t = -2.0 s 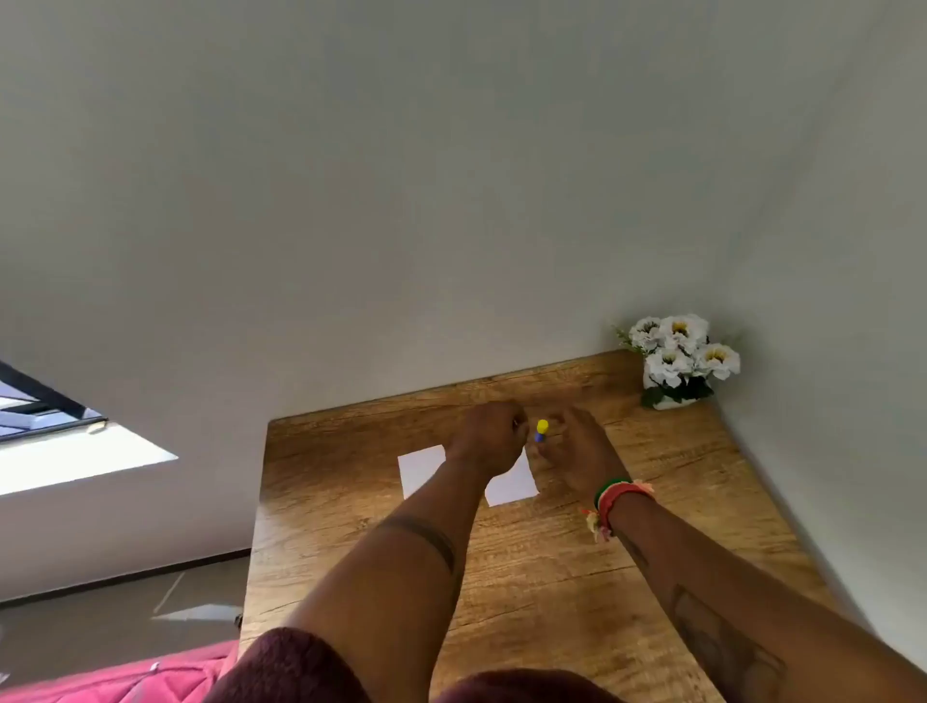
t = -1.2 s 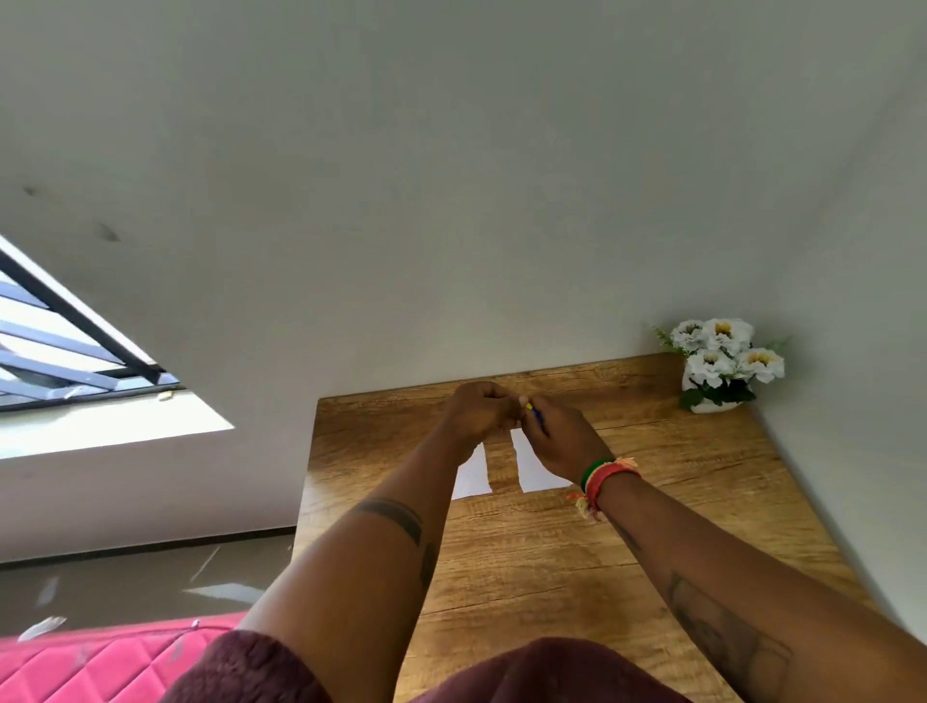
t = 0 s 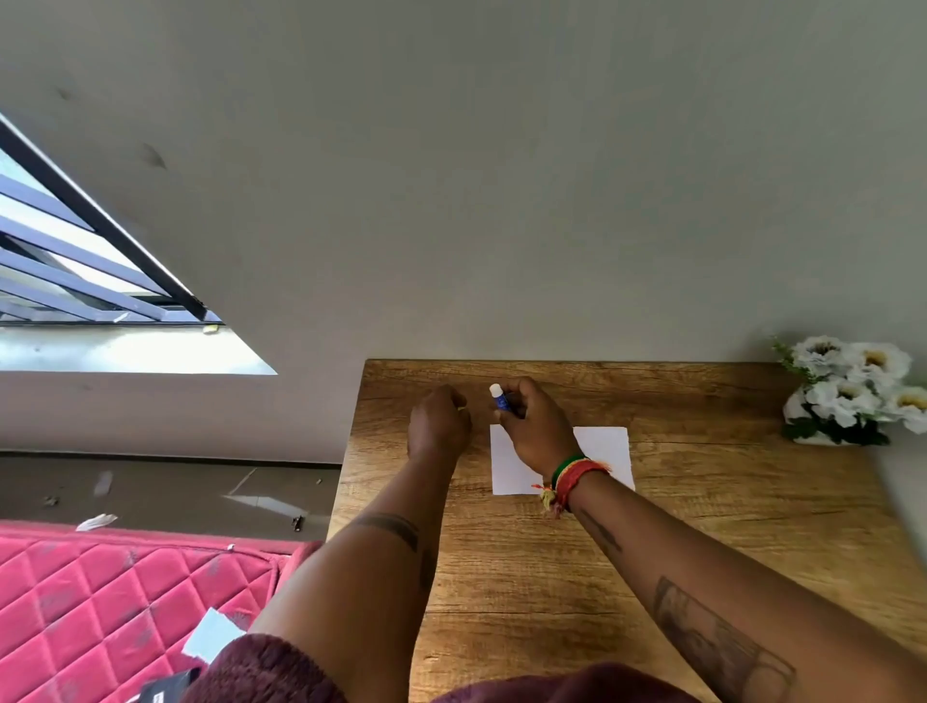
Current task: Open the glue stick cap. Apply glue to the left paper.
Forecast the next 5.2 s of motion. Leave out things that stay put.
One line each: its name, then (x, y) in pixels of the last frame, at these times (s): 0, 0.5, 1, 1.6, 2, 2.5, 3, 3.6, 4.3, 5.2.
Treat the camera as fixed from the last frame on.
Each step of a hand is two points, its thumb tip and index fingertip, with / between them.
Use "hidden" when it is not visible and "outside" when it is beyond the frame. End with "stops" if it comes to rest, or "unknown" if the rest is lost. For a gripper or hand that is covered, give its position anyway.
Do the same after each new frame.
blue glue stick: (501, 400) (521, 382) (567, 360) (582, 360) (594, 363) (599, 362) (588, 356) (585, 349) (566, 408) (540, 421)
left hand: (459, 410)/(459, 400) (485, 378)/(490, 382) (574, 361)/(567, 357) (586, 358)/(576, 346) (592, 366)/(587, 358) (600, 360)/(591, 352) (588, 352)/(578, 343) (587, 345)/(582, 343) (512, 429)/(521, 420) (519, 463)/(522, 435)
right hand: (498, 411)/(499, 385) (518, 395)/(520, 373) (565, 386)/(571, 376) (610, 372)/(574, 372) (620, 367)/(582, 397) (628, 362)/(589, 400) (621, 359)/(581, 396) (619, 356)/(577, 389) (581, 418)/(577, 413) (541, 425)/(537, 417)

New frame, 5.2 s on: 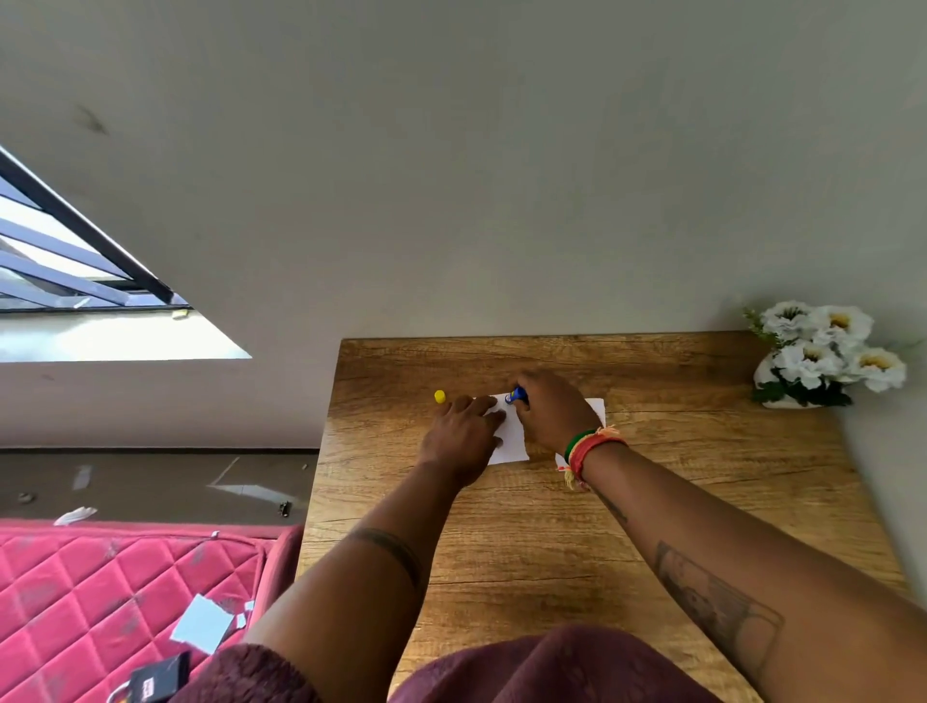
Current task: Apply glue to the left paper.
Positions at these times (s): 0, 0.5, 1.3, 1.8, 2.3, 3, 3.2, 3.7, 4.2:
blue glue stick: (517, 394) (518, 422) (560, 409) (542, 390) (538, 403) (555, 407) (561, 401) (544, 401) (537, 403)
white paper piece: (508, 432) (504, 434) (516, 419) (527, 420) (525, 421) (524, 424) (521, 440) (523, 436) (525, 432)
left hand: (498, 437)/(500, 409) (497, 437)/(499, 410) (501, 437)/(490, 417) (506, 427)/(518, 402) (507, 425)/(519, 400) (515, 430)/(504, 409) (520, 427)/(496, 409) (514, 441)/(517, 413) (517, 436)/(516, 408)
right hand: (518, 398)/(514, 390) (521, 422)/(514, 415) (560, 417)/(550, 403) (544, 394)/(544, 393) (539, 405)/(536, 401) (554, 411)/(552, 407) (564, 406)/(556, 397) (545, 405)/(546, 403) (536, 405)/(534, 400)

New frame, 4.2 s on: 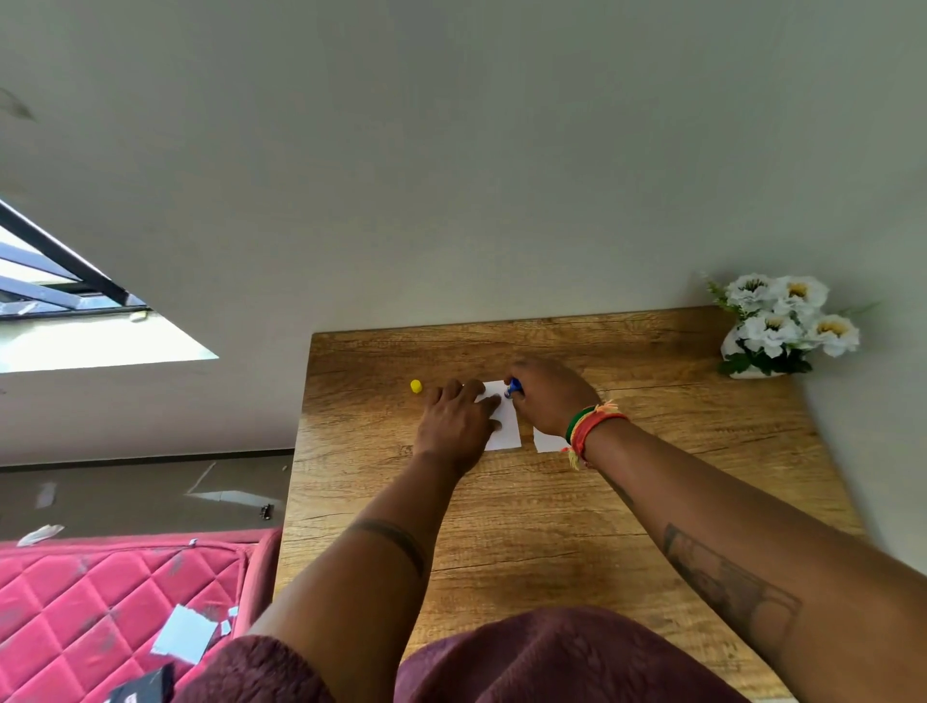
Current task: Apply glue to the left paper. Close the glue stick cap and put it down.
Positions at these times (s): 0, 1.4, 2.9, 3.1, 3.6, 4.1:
blue glue stick: (513, 387) (487, 401) (529, 370) (526, 363) (517, 356) (513, 353)
white paper piece: (503, 416) (487, 431) (502, 440) stops
left hand: (495, 421)/(493, 394) (456, 415)/(470, 363) (501, 391)/(510, 384) (512, 369)/(521, 361) (515, 357)/(523, 355) (505, 350)/(509, 346)
right hand: (512, 389)/(509, 384) (489, 402)/(468, 389) (538, 387)/(531, 371) (531, 380)/(525, 368) (520, 378)/(507, 369) (507, 378)/(503, 372)

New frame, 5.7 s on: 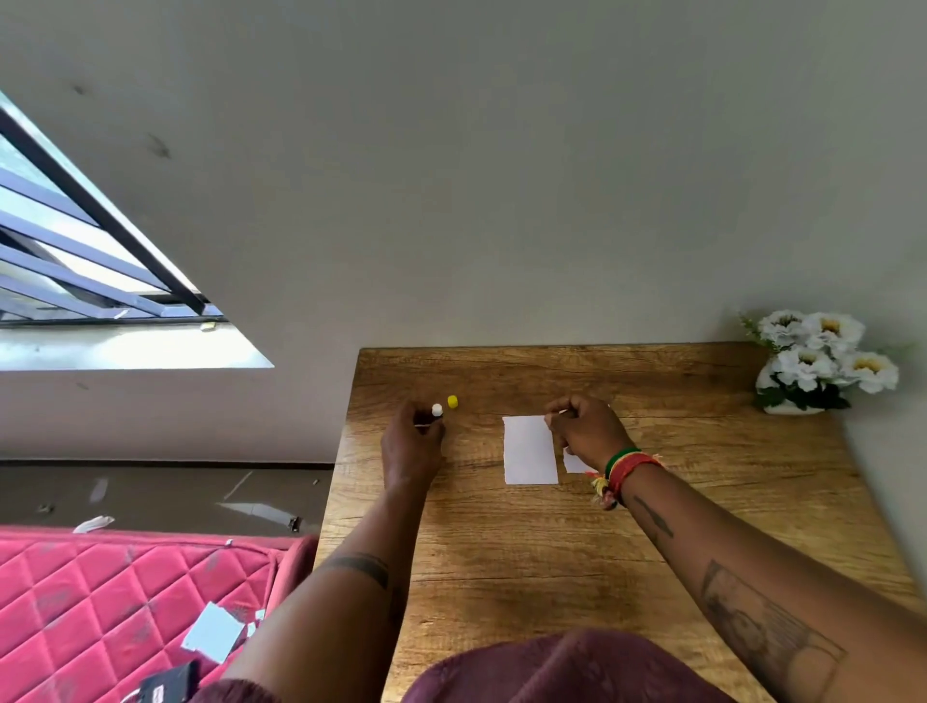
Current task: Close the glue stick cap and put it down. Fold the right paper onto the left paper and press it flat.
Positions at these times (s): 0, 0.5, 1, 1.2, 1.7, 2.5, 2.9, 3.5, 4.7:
white paper piece: (577, 461) (577, 461) (577, 461) (577, 461) (598, 436) (538, 441) stops
left hand: (443, 421)/(434, 413) (448, 427)/(436, 416) (491, 436)/(485, 446) (525, 422)/(523, 434) (572, 423)/(580, 431) (504, 429)/(499, 425) (505, 438)/(499, 430) (504, 434)/(498, 426) (506, 440)/(506, 412)
right hand: (549, 416)/(546, 413) (556, 419)/(551, 415) (570, 423)/(562, 417) (594, 420)/(586, 418) (609, 424)/(612, 438) (551, 429)/(561, 420) (546, 441)/(556, 419) (547, 440)/(542, 411) (538, 444)/(533, 419)

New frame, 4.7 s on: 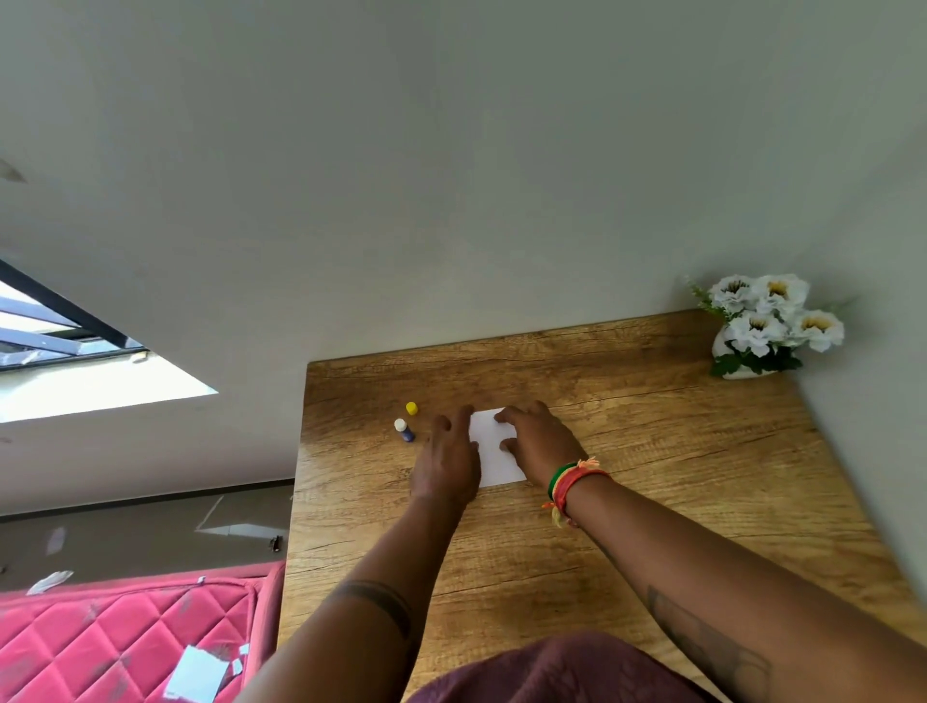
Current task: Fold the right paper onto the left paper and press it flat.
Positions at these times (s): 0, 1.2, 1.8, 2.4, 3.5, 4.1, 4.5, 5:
left hand: (471, 442)/(467, 412) (476, 470)/(483, 413) (478, 476)/(471, 409) (494, 461)/(493, 406) (492, 458)/(484, 407) (484, 481)/(472, 434) (485, 476)/(478, 464) (465, 468)/(473, 465)
right hand: (505, 441)/(497, 416) (513, 462)/(503, 405) (516, 470)/(516, 401) (515, 450)/(498, 409) (505, 449)/(497, 409) (505, 450)/(499, 409) (498, 458)/(499, 408) (493, 467)/(503, 412)

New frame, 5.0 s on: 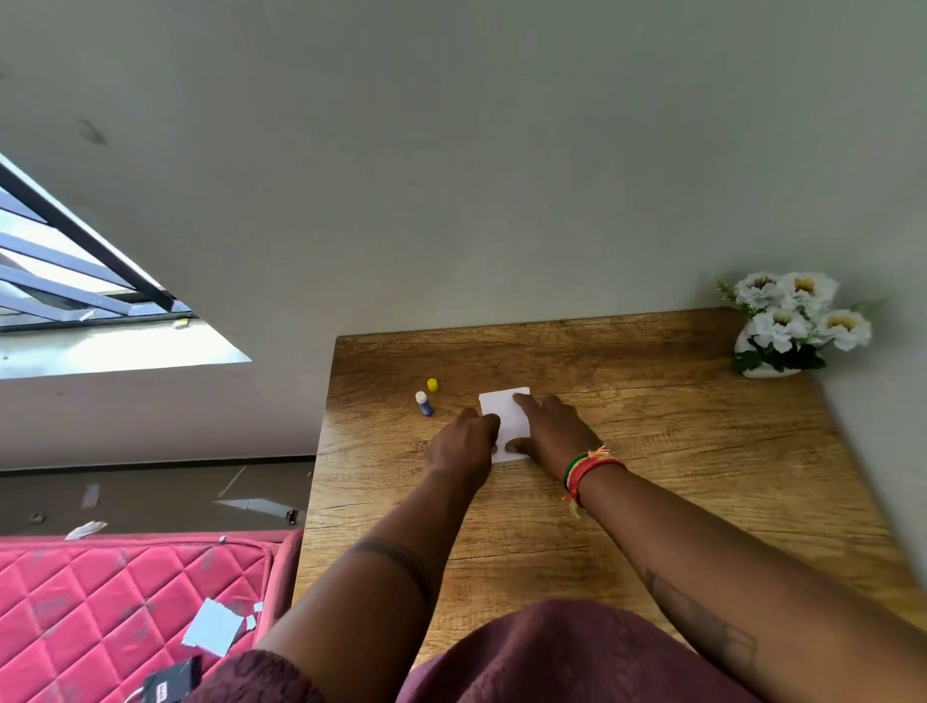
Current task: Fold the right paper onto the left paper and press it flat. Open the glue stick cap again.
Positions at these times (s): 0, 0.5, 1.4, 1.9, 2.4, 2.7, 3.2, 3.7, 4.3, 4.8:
blue glue stick: (424, 403) (424, 403) (424, 403) (424, 403) (424, 403) (424, 403) (424, 403) (424, 403) (424, 404) (469, 385)
white paper piece: (507, 423) (512, 425) (509, 423) (509, 423) (508, 423) (507, 424) (508, 423) (530, 411) (532, 396) (532, 396)
left hand: (480, 444)/(488, 441) (484, 452)/(494, 390) (485, 453)/(492, 387) (488, 450)/(492, 388) (484, 454)/(492, 388) (485, 456)/(491, 389) (484, 456)/(492, 389) (480, 432)/(477, 422) (430, 409)/(413, 389) (476, 380)/(475, 384)
right hand: (507, 446)/(520, 395) (527, 441)/(520, 386) (545, 451)/(513, 417) (538, 458)/(532, 401) (518, 444)/(516, 392) (517, 438)/(517, 385) (515, 436)/(508, 395) (522, 406)/(522, 384) (448, 405)/(451, 400) (479, 404)/(471, 407)

